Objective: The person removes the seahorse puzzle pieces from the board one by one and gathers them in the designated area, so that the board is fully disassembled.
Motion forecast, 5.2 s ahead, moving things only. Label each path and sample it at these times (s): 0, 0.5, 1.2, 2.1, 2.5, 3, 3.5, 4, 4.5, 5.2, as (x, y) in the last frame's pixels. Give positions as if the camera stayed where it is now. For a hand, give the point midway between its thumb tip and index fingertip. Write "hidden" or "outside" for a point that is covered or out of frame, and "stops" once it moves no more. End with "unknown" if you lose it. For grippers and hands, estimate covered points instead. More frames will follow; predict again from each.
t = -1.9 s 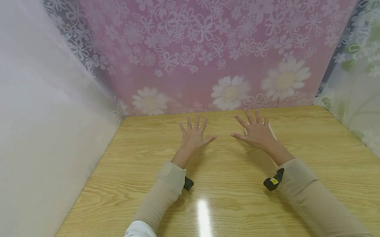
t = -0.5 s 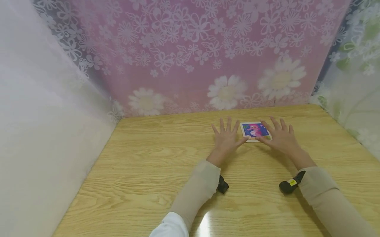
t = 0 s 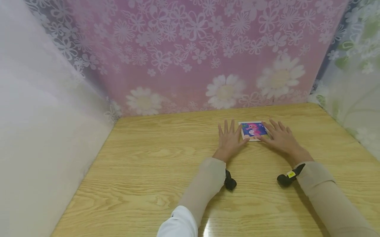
white-framed seahorse puzzle board: (254, 131) (254, 131) (249, 134) (240, 137) (236, 140) (229, 143) (224, 146) (220, 147) (216, 149) (212, 152)
right hand: (264, 130) (267, 132) (261, 135) (252, 138) (247, 141) (241, 145) (235, 148) unknown

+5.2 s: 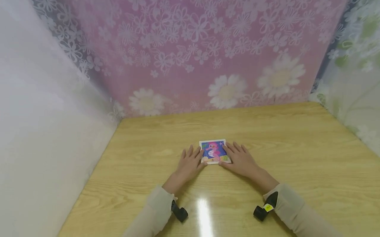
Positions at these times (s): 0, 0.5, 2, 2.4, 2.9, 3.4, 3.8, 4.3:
white-framed seahorse puzzle board: (214, 151) (212, 154) (209, 160) stops

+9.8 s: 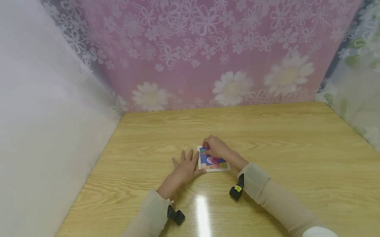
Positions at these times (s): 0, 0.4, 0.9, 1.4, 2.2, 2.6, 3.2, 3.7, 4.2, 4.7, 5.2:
blue and green corner puzzle piece: (203, 151) (203, 151) (203, 151) (203, 150) (203, 150) (203, 149) (210, 144) (223, 140) (234, 141) (238, 146) (238, 147)
right hand: (207, 151) (207, 151) (207, 151) (209, 149) (208, 148) (208, 146) (214, 141) (227, 138) (238, 138) (243, 143) (243, 144)

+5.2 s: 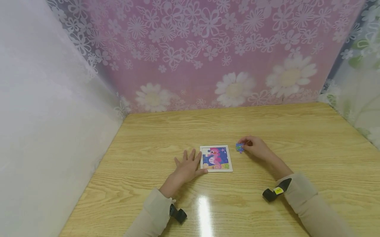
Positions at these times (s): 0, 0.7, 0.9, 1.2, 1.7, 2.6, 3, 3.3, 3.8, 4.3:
right hand: (245, 145) (245, 145) (244, 145) (244, 145) (244, 146) (242, 141) (224, 147) (217, 151) stops

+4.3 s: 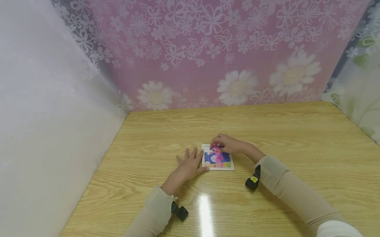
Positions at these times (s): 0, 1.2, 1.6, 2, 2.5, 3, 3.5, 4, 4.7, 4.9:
pink seahorse head puzzle piece: (216, 149) (216, 149) (215, 148) (216, 148) (215, 148) (216, 146) (222, 141) (239, 139) (255, 143) (256, 144)
right hand: (219, 149) (217, 147) (218, 147) (218, 146) (218, 146) (219, 145) (224, 139) (241, 137) (258, 141) (259, 142)

